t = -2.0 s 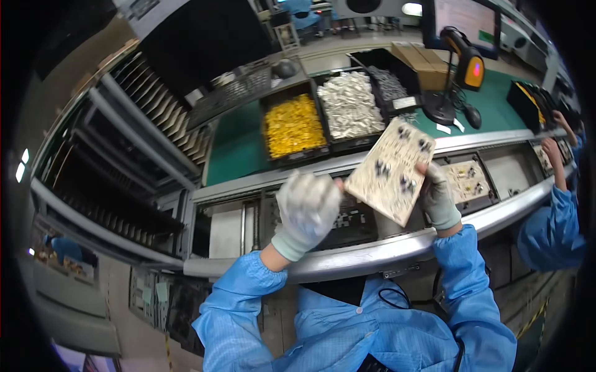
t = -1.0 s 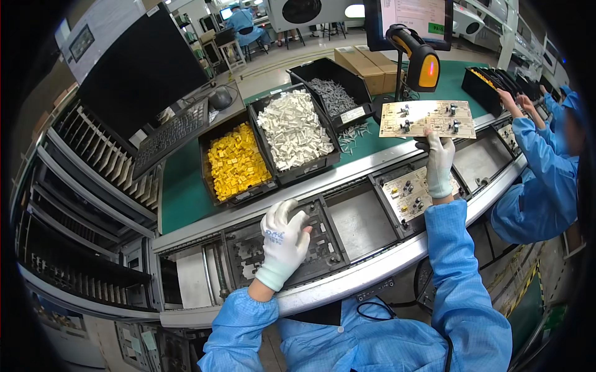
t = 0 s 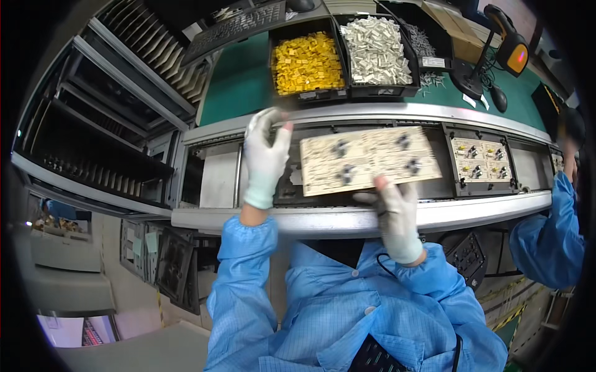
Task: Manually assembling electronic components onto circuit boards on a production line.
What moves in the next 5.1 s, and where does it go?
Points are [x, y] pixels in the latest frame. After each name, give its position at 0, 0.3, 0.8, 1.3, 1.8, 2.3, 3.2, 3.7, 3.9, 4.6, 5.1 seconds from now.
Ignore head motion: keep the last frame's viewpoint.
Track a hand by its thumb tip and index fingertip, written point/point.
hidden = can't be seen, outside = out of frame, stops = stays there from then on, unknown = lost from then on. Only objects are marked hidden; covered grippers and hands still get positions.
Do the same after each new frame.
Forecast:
beige circuit board: [370, 160] [348, 162] [339, 162] [348, 162] [348, 162] [348, 162] [348, 162] [348, 162] [361, 160] [301, 165] [306, 164]
black board carrier tray: [346, 166] [346, 166] [346, 166] [346, 166] [346, 166] [346, 166] [346, 166] [346, 166] [364, 162] [302, 167] [306, 166]
left hand: [293, 126]/[292, 119] [302, 181]/[303, 169] [314, 188]/[314, 180] [300, 152]/[295, 128] [309, 148]/[298, 131] [307, 148]/[297, 133] [316, 198]/[318, 179] [328, 183]/[325, 175] [329, 183]/[327, 175] [258, 184]/[256, 178] [263, 185]/[257, 179]
right hand: [388, 174]/[384, 171] [359, 169]/[347, 171] [380, 203]/[361, 198] [400, 148]/[404, 135] [418, 190]/[415, 171] [417, 177]/[416, 167] [438, 90]/[438, 86] [425, 88]/[429, 83] [424, 88]/[428, 82] [437, 91]/[438, 88] [440, 93]/[440, 93]

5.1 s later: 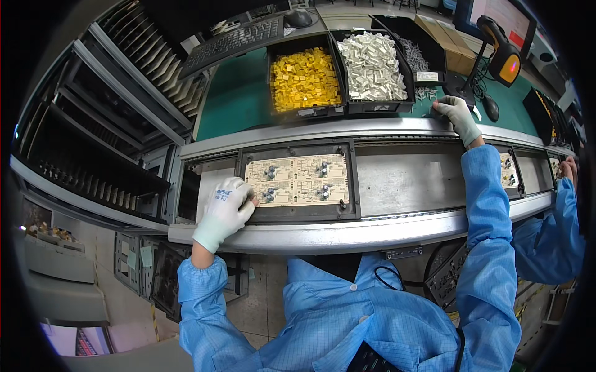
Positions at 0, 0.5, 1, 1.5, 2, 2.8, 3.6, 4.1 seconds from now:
left hand: [253, 203]/[247, 196] [271, 170]/[266, 163] [302, 95]/[301, 90] [312, 96]/[306, 94] [314, 130]/[311, 127] [316, 149]/[311, 149] [316, 152]/[312, 150] [312, 157]/[310, 155]
right hand: [432, 104]/[432, 103] [430, 119]/[433, 115] [406, 148]/[401, 144] [352, 162]/[352, 159] [339, 168]/[335, 163] [344, 165]/[341, 160] [352, 167]/[348, 163] [403, 132]/[401, 123]

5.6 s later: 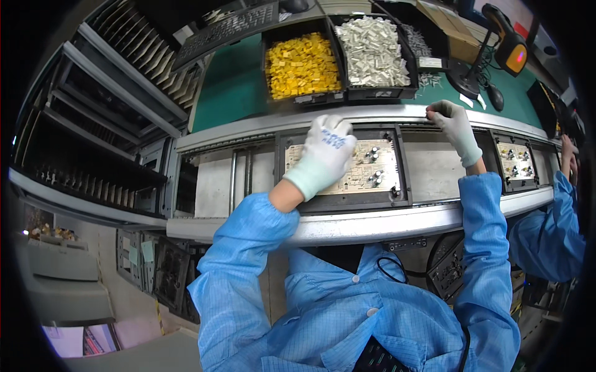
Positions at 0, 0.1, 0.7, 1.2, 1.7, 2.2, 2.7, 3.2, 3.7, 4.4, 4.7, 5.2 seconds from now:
yellow box capacitor: hidden hidden hidden hidden hidden hidden hidden [359, 142] [344, 151] [375, 166] [377, 174] [383, 177]
left hand: [349, 152]/[347, 146] [345, 152]/[343, 144] [317, 113]/[314, 107] [303, 79]/[304, 71] [312, 66]/[309, 60] [331, 146]/[328, 143] [339, 150]/[348, 143] [340, 143]/[347, 134] [334, 150]/[335, 141] [371, 162]/[375, 155] [374, 169]/[378, 165] [378, 170]/[383, 168]
right hand: [428, 112]/[427, 111] [428, 114]/[427, 112] [432, 112]/[431, 105] [384, 142]/[382, 138] [397, 155]/[394, 150] [384, 179]/[382, 174] [387, 179]/[384, 172] [390, 180]/[387, 173] [421, 123]/[416, 112] [412, 87]/[410, 79] [413, 87]/[414, 81] [426, 93]/[428, 92]

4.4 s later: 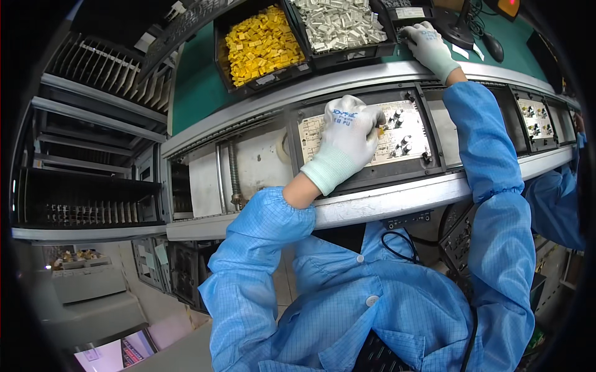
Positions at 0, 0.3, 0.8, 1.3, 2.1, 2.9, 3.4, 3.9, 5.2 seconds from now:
yellow box capacitor: [380, 131] [385, 141] [391, 144] [384, 146] [370, 151] stops
left hand: [374, 132]/[378, 124] [379, 140]/[384, 135] [384, 140]/[389, 137] [391, 142]/[392, 139] [336, 139]/[335, 125] [307, 164]/[308, 142] [286, 55]/[280, 47] [274, 50]/[269, 43] [269, 111]/[271, 105]
right hand: [409, 40]/[406, 32] [411, 41]/[410, 34] [427, 45]/[429, 44] [433, 55]/[428, 54] [431, 76]/[432, 75] [396, 88]/[394, 84] [472, 59]/[473, 59] [395, 82]/[397, 80] [321, 133]/[315, 128]

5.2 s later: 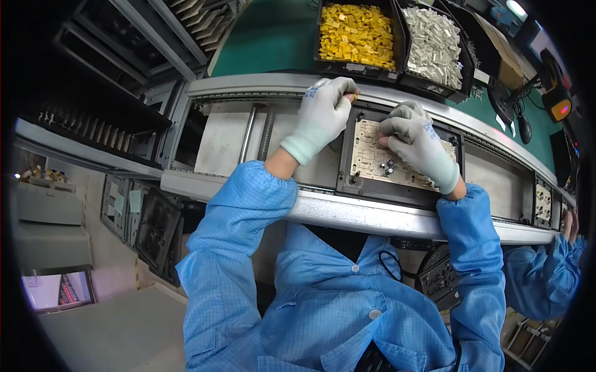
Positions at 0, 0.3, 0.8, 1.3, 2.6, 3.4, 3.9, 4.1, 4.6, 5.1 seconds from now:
yellow box capacitor: [354, 96] [352, 97] [353, 99] [358, 99] [400, 134] [412, 138] [391, 136] [381, 136] stops
left hand: [348, 96]/[352, 91] [350, 94]/[354, 91] [352, 97]/[353, 92] [343, 101]/[347, 98] [382, 134]/[388, 134] [381, 150]/[391, 139] [365, 137]/[363, 130] [372, 93]/[371, 85] [376, 54]/[373, 48] [362, 127]/[359, 123]
right hand: [389, 140]/[386, 133] [388, 139]/[386, 131] [391, 141]/[389, 133] [408, 138]/[407, 124] [479, 111]/[477, 113] [474, 118]/[475, 114] [468, 120]/[465, 115] [441, 126]/[439, 125] [432, 126]/[430, 124] [408, 157]/[409, 151]

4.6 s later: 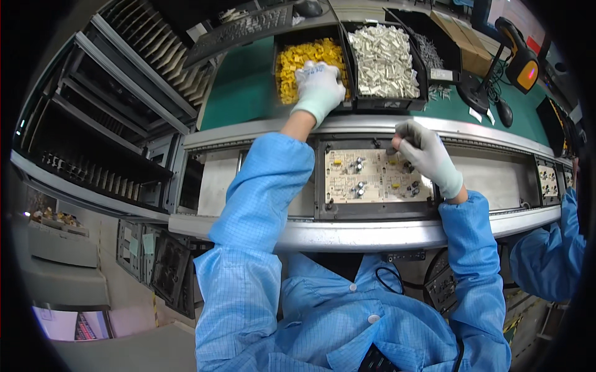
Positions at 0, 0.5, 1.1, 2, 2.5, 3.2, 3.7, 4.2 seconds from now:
yellow box capacitor: hidden [341, 154] [346, 158] [342, 159] [365, 180] [369, 182] [376, 187] [376, 187]
left hand: [339, 85]/[336, 79] [331, 157]/[327, 154] [330, 161]/[335, 155] [330, 164]/[332, 157] [358, 180]/[365, 177] [363, 184]/[368, 181] [367, 181]/[372, 171] [375, 106]/[380, 94]
right hand: [397, 141]/[396, 140] [378, 176]/[378, 170] [369, 188]/[367, 182] [373, 191]/[370, 182] [402, 152]/[401, 139] [405, 149]/[404, 141] [417, 93]/[417, 83] [414, 78]/[418, 73]

